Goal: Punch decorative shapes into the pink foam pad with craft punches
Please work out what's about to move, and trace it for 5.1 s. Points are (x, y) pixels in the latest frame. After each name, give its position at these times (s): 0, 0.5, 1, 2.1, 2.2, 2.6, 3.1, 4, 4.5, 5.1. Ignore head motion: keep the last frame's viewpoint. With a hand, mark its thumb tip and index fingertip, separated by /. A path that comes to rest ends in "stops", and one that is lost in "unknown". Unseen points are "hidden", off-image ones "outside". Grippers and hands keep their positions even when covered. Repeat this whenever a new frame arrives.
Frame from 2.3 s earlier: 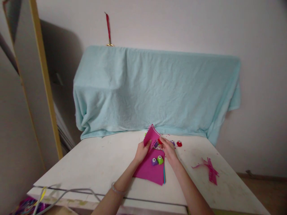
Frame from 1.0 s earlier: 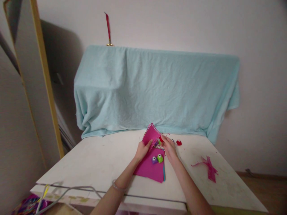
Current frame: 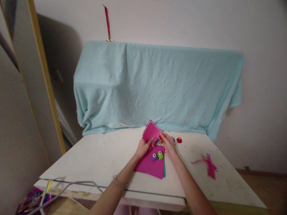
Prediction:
right hand: (162, 135)/(160, 134) (161, 135)/(160, 134) (162, 135)/(161, 135) (162, 135)/(160, 135) (161, 135)/(160, 135) (160, 136)/(159, 137) (160, 136)/(159, 137) (159, 137)/(159, 139) (159, 137)/(160, 140) (158, 137)/(157, 137)

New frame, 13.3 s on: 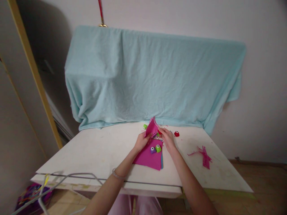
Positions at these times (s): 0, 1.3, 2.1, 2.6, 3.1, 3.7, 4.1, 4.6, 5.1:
left hand: (152, 133)/(150, 140) (148, 131)/(148, 136) (148, 131)/(148, 136) (147, 130)/(148, 136) (148, 131)/(148, 136) (148, 132)/(149, 133) stops
right hand: (159, 129)/(159, 129) (157, 130)/(157, 129) (167, 125)/(164, 128) (159, 129)/(158, 129) (156, 131)/(157, 129) stops

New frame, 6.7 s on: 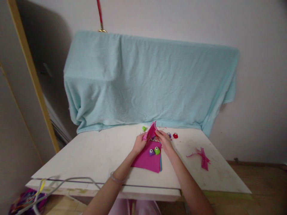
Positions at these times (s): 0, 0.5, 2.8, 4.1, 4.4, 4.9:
small pink foam sheet with punched edges: (151, 131) (151, 132) hidden (133, 125) (136, 125) (140, 126)
red craft punch: (157, 134) hidden (150, 135) (154, 134) (155, 133) (160, 138)

